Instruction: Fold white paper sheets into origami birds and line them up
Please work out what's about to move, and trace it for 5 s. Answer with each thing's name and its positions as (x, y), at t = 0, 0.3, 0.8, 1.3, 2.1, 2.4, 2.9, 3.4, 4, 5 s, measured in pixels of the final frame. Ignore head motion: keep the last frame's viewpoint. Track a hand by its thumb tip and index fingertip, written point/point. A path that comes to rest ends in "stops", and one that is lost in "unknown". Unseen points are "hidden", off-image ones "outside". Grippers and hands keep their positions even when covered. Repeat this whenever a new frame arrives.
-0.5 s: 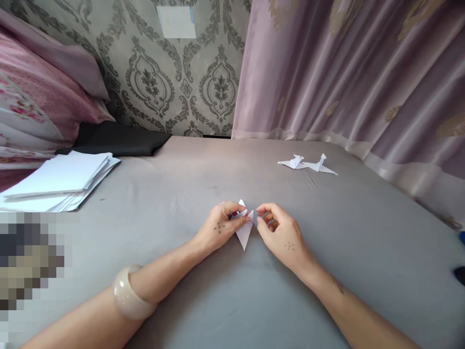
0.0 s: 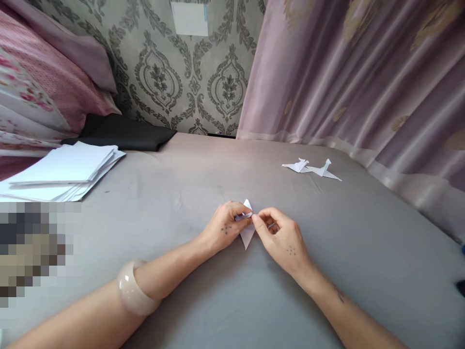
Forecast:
white origami bird: (247, 224) (248, 223) (249, 222) (250, 223) (250, 224) (250, 224) (251, 220) (247, 210) (249, 216) (248, 221)
left hand: (253, 218)/(254, 222) (254, 220)/(258, 218) (255, 220)/(259, 220) (257, 218)/(261, 220) (257, 217)/(261, 222) (257, 217)/(261, 221) (252, 221)/(254, 214) (241, 215)/(243, 211) (240, 212)/(243, 199) (250, 215)/(254, 219)
right hand: (256, 219)/(256, 223) (258, 214)/(256, 223) (258, 214)/(257, 223) (259, 217)/(261, 225) (264, 219)/(261, 224) (264, 222)/(260, 225) (267, 219)/(261, 222) (261, 225)/(251, 221) (258, 216)/(252, 218) (254, 212)/(254, 221)

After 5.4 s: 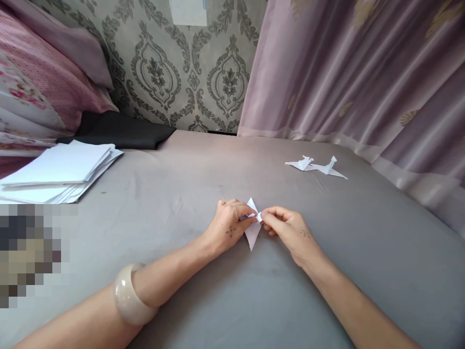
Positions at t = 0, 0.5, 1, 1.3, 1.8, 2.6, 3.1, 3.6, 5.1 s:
left hand: (256, 219)/(260, 223) (258, 219)/(262, 219) (258, 217)/(262, 220) (257, 217)/(261, 222) (259, 214)/(260, 220) (259, 215)/(260, 220) (245, 211)/(246, 209) (248, 211)/(251, 208) (266, 199)/(258, 203)
right hand: (263, 215)/(261, 220) (259, 215)/(263, 225) (262, 218)/(264, 226) (261, 218)/(268, 229) (272, 219)/(269, 222) (264, 220)/(264, 226) (266, 223)/(258, 224) (271, 224)/(264, 219) (264, 219)/(265, 224)

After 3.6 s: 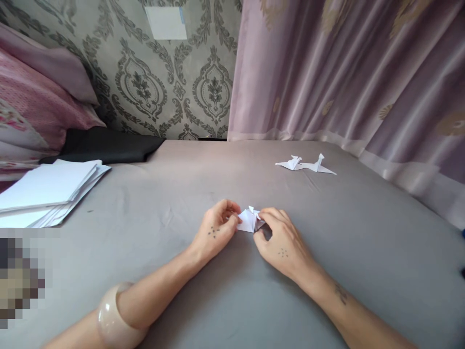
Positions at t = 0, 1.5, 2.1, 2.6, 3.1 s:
white origami bird: (249, 220) (247, 221) (246, 219) (272, 164) (270, 164)
left hand: (238, 216)/(241, 212) (254, 203)/(248, 206) (253, 194)/(248, 197) (236, 183)/(232, 187) (236, 186)/(234, 189)
right hand: (262, 227)/(255, 222) (256, 222)/(257, 227) (256, 223)/(255, 227) (270, 169)/(276, 166) (269, 171)/(274, 167)

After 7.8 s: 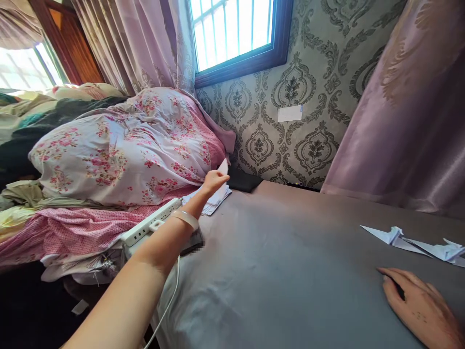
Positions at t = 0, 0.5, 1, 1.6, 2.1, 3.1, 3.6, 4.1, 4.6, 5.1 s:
white paper sheet: (222, 170) (378, 300) (351, 321) (354, 312) (342, 308) (353, 286) (341, 283) (336, 282) stops
left hand: (232, 178)/(230, 179) (320, 251)/(320, 250) (326, 279)/(311, 275) (316, 259)/(311, 262) (315, 251)/(304, 260) (320, 260)/(321, 262) (314, 272)/(304, 280) (311, 265)/(298, 273) (310, 264)/(299, 273) (300, 270)/(314, 279)
right hand: (384, 278)/(376, 273) (404, 288)/(370, 276) (366, 303)/(362, 317) (377, 305)/(384, 332) (374, 302)/(392, 346) (395, 315)/(381, 305) (378, 311)/(381, 339) (372, 306)/(396, 341) (371, 308)/(384, 333) (406, 344)/(366, 300)

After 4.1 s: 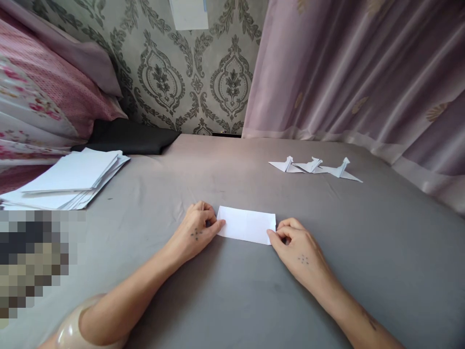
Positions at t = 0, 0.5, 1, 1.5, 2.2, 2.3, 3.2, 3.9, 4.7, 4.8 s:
white paper sheet: (246, 225) (246, 225) (245, 228) (243, 218) (241, 221) (242, 221) (243, 222) (244, 210) stops
left hand: (224, 221)/(213, 234) (224, 219)/(213, 233) (215, 230)/(227, 232) (224, 217)/(217, 237) (220, 216)/(211, 235) (220, 216)/(211, 234) (219, 215)/(212, 231) (225, 218)/(220, 226) (225, 213)/(218, 228) (225, 213)/(217, 228)
right hand: (270, 231)/(282, 250) (269, 233)/(276, 247) (288, 248)/(266, 230) (272, 225)/(275, 242) (267, 224)/(276, 237) (267, 224)/(276, 237) (267, 226)/(274, 237) (270, 224)/(269, 218) (268, 210)/(274, 228) (268, 211)/(273, 226)

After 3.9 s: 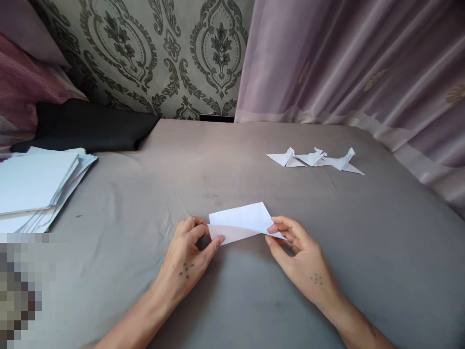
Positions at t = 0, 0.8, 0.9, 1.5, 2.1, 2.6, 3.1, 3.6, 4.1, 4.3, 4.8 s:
white paper sheet: (241, 223) (241, 223) (241, 223) (243, 223) (241, 223) (242, 227) (249, 227) (244, 227) (270, 244) (276, 254) (269, 250)
left hand: (220, 235)/(215, 242) (219, 228)/(212, 246) (219, 228)/(211, 245) (217, 227)/(210, 243) (227, 240)/(238, 233) (213, 252)/(218, 258) (247, 254)/(238, 240) (242, 247)/(246, 250) (256, 243)/(256, 242) (266, 254)/(264, 239) (261, 247)/(260, 241)
right hand: (270, 239)/(269, 229) (267, 219)/(274, 238) (267, 219)/(273, 236) (266, 220)/(275, 233) (269, 236)/(249, 226) (249, 260)/(243, 234) (290, 234)/(274, 229) (295, 231)/(282, 223) (292, 250)/(276, 228) (283, 258)/(271, 245) (288, 243)/(275, 227)

